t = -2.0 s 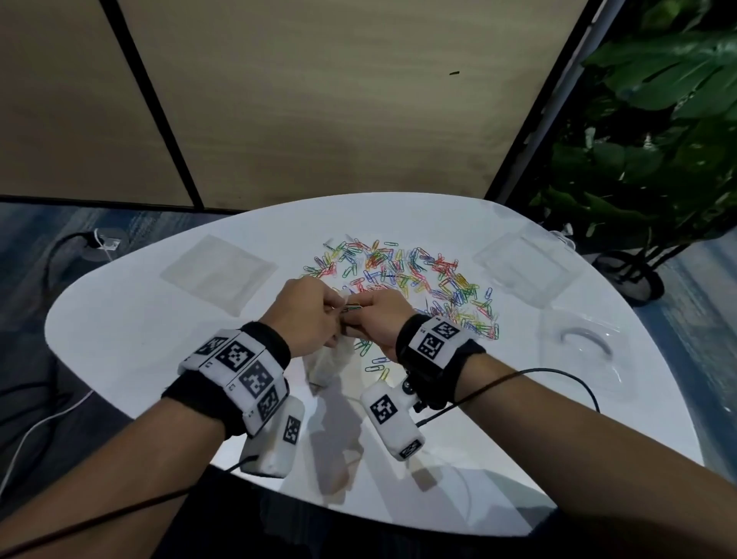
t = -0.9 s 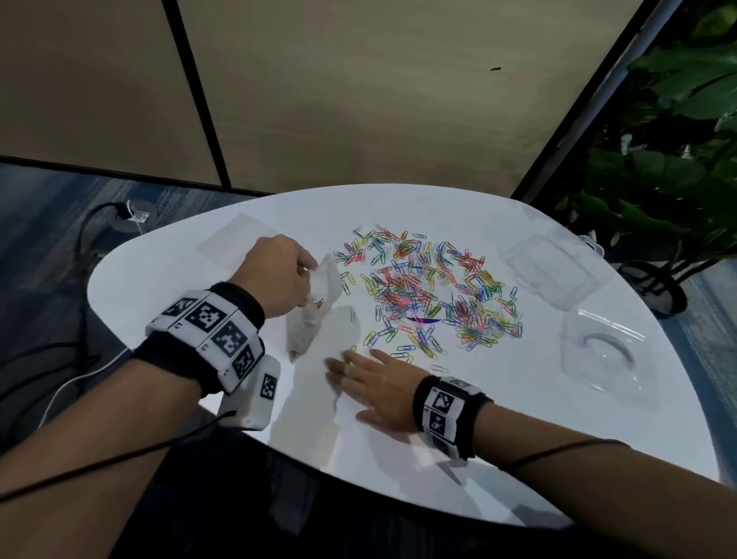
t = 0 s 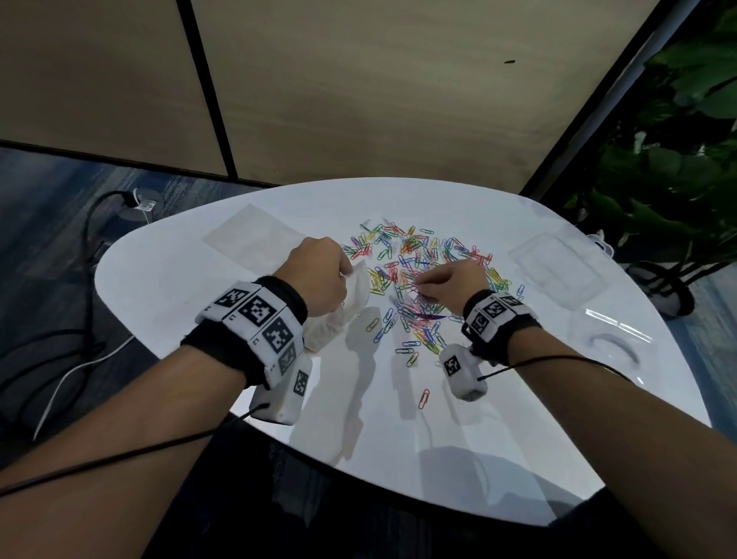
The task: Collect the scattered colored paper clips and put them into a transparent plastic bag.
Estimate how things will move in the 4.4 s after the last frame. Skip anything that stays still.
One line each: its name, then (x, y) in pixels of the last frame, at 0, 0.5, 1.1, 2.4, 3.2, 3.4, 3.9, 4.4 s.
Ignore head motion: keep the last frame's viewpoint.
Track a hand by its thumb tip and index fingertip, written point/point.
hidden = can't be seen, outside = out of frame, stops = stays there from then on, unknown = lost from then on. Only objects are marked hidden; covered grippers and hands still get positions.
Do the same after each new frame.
translucent plastic bag: (339, 309) (348, 331) (356, 313) (351, 317) (354, 327) (350, 326) (346, 306) (354, 309)
pile of colored paper clips: (420, 277) (420, 277) (420, 277) (426, 274) (448, 272) (448, 272) (448, 272) (442, 272)
left hand: (333, 277)/(348, 269) (354, 287)/(372, 291) (342, 278)/(357, 271) (337, 279)/(355, 269) (353, 281)/(376, 288) (349, 278)/(369, 285) (323, 268)/(340, 264) (339, 273)/(353, 269)
right hand: (420, 288)/(418, 282) (371, 290)/(369, 288) (413, 279)/(401, 267) (432, 301)/(432, 301) (376, 294)/(373, 299) (377, 295)/(362, 294) (376, 361)/(359, 325) (435, 311)/(428, 314)

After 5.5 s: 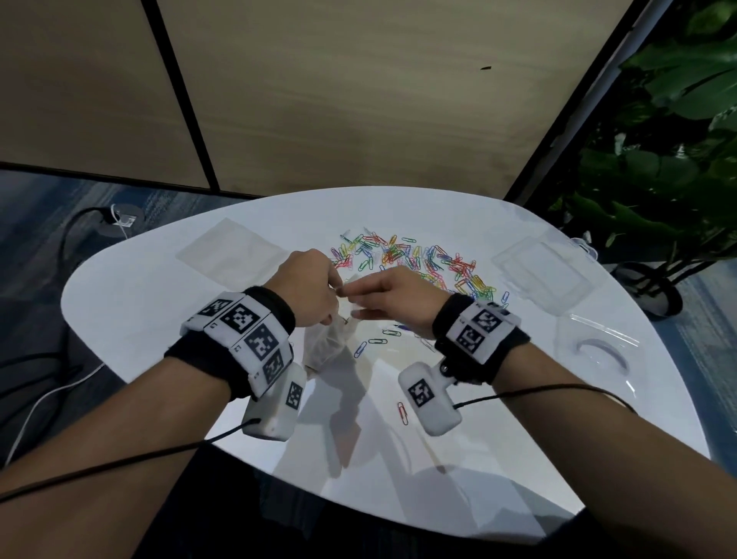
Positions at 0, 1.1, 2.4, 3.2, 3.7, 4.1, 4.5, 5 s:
translucent plastic bag: (325, 340) (334, 327) (364, 346) (378, 332) (375, 332) (370, 348) (370, 347) (371, 335)
pile of colored paper clips: (412, 265) (418, 278) (416, 266) (425, 276) (421, 269) stops
left hand: (323, 290)/(340, 289) (321, 292)/(340, 293) (362, 293)/(379, 303) (364, 287)/(377, 283) (359, 291)/(379, 297) (366, 294)/(378, 307) (364, 293)/(378, 299) (353, 290)/(368, 301)
right hand: (359, 302)/(344, 293) (456, 324)/(450, 333) (385, 308)/(375, 311) (447, 335)/(437, 326) (436, 276)/(435, 271) (381, 316)/(383, 299) (384, 318)/(371, 320) (398, 299)/(392, 289)

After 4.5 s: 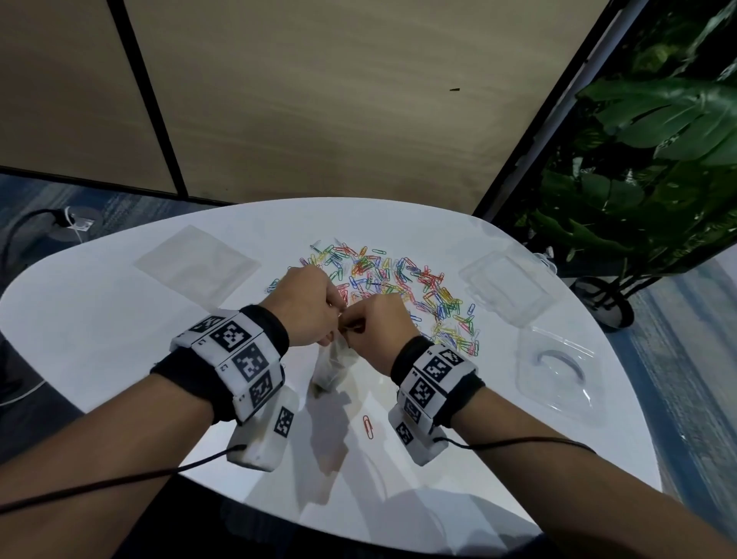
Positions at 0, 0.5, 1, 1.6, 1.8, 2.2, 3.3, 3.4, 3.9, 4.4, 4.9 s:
translucent plastic bag: (334, 361) (336, 348) (332, 344) (333, 347) (331, 348) (332, 360) (274, 338) (269, 336) (266, 338) (292, 338) (315, 357)
pile of colored paper clips: (389, 285) (389, 285) (389, 292) (379, 290) (376, 285) (376, 285) (372, 298) (369, 295) (367, 291) (374, 286) (374, 286)
red paper clip: (368, 426) (368, 426) (368, 426) (368, 426) (368, 426) (367, 402) (364, 348) hidden hidden hidden hidden
left hand: (329, 306)/(344, 312) (319, 302)/(334, 313) (309, 301)/(323, 305) (305, 305)/(321, 305) (309, 303)/(322, 304) (316, 302)/(329, 309) (250, 296)/(272, 296) (239, 294)/(261, 297) (242, 294)/(265, 296) (283, 302)/(300, 306) (326, 304)/(334, 315)
right hand: (350, 331)/(337, 333) (364, 312)/(358, 301) (383, 349)/(390, 320) (401, 329)/(396, 332) (394, 302)/(394, 296) (338, 322)/(334, 314) (359, 353)/(369, 343) (359, 332)/(370, 320) (349, 324)/(351, 310) (390, 310)/(391, 308) (339, 323)/(336, 317)

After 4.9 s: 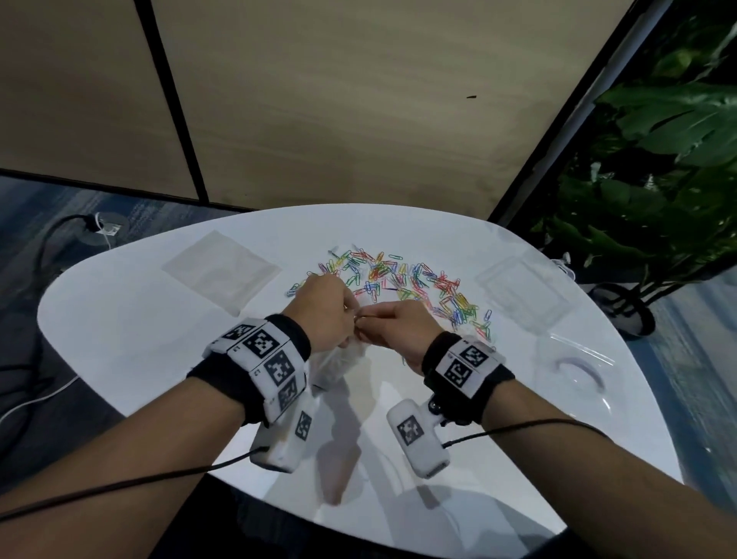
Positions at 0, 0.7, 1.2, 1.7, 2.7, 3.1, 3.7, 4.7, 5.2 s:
translucent plastic bag: (336, 360) (327, 338) (338, 341) (342, 344) (339, 342) (347, 348) (387, 357) (384, 343) (382, 342)
pile of colored paper clips: (401, 287) (401, 287) (413, 295) (408, 294) (408, 294) (412, 291) (415, 289) (424, 295) (401, 283)
left hand: (347, 308)/(355, 319) (311, 295)/(324, 296) (329, 303)/(343, 299) (334, 309)/(351, 303) (330, 302)/(344, 309) (346, 307)/(358, 312) (398, 318)/(404, 320) (377, 303)/(386, 301) (375, 298)/(384, 305)
right hand: (359, 327)/(356, 321) (380, 361)/(365, 330) (434, 347)/(429, 347) (430, 306)/(426, 307) (415, 381)/(402, 344) (467, 360)/(450, 332) (464, 312)/(464, 315) (449, 367)/(480, 327) (459, 319)/(449, 317)

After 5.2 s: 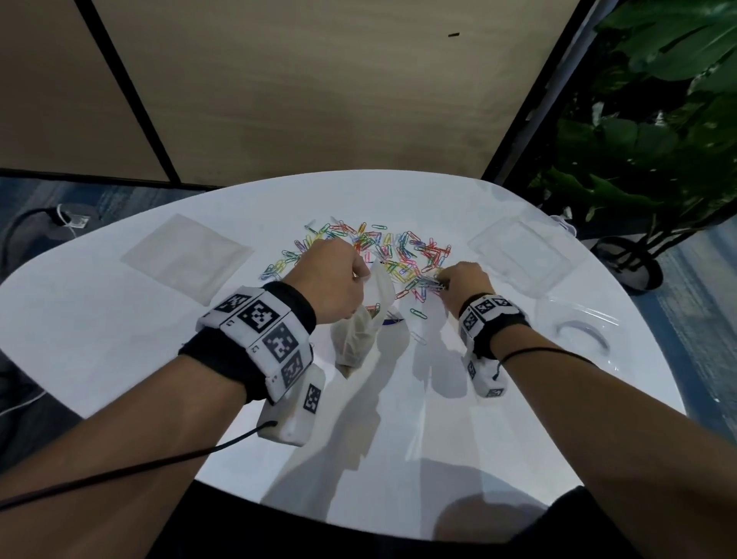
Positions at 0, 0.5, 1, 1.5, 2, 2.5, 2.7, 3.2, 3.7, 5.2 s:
translucent plastic bag: (362, 324) (365, 326) (362, 333) (352, 321) (355, 321) (353, 327) (359, 323) (355, 317) (337, 313) (340, 326)
pile of colored paper clips: (380, 256) (384, 249) (384, 249) (384, 258) (380, 258) (369, 250) (369, 250) (369, 250) (379, 257) (366, 241)
left hand: (350, 276)/(361, 282) (357, 277)/(373, 283) (356, 276)/(369, 277) (335, 276)/(349, 277) (336, 278)/(352, 274) (336, 281)/(357, 285) (347, 281)/(361, 279) (334, 275)/(350, 271) (304, 272)/(320, 272) (323, 273)/(337, 275)
right hand: (450, 290)/(440, 288) (433, 265)/(431, 267) (382, 294)/(374, 292) (452, 288)/(464, 273) (446, 300)/(436, 308) (437, 261)/(429, 259) (388, 271)/(385, 262) (413, 269)/(399, 266) (412, 325)/(430, 285) (347, 293)/(346, 287)

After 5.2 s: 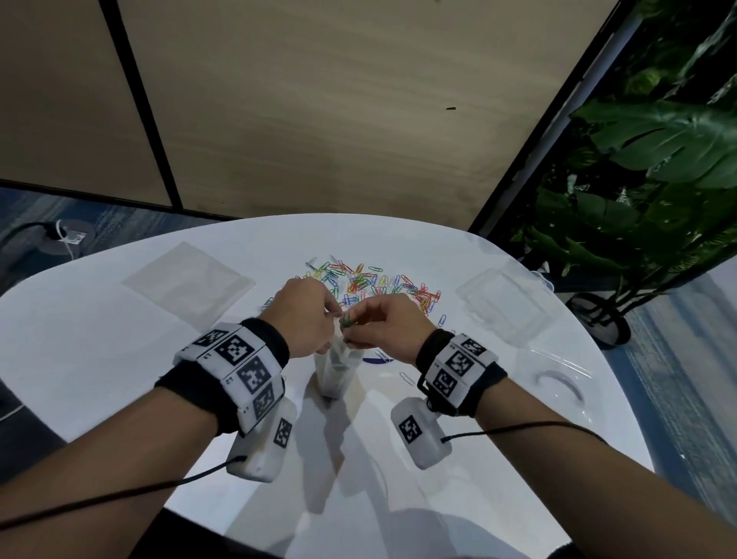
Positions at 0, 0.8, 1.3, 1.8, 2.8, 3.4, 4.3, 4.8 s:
translucent plastic bag: (339, 363) (324, 359) (323, 364) (322, 366) (324, 364) (327, 358) (329, 366) (311, 355)
pile of colored paper clips: (368, 285) (368, 297) (355, 296) (358, 303) (358, 303) (354, 290) (353, 290) (362, 311)
left hand: (327, 312)/(339, 313) (307, 319)/(321, 322) (317, 321)/(332, 322) (319, 322)/(335, 329) (316, 322)/(328, 324) (316, 316)/(331, 326) (324, 319)/(337, 323) (286, 316)/(302, 317)
right hand: (347, 331)/(347, 325) (418, 292)/(430, 288) (418, 327)/(414, 328) (427, 316)/(427, 314) (426, 310)/(409, 302) (388, 339)/(379, 333) (348, 323)/(342, 320) (405, 392)/(418, 340)

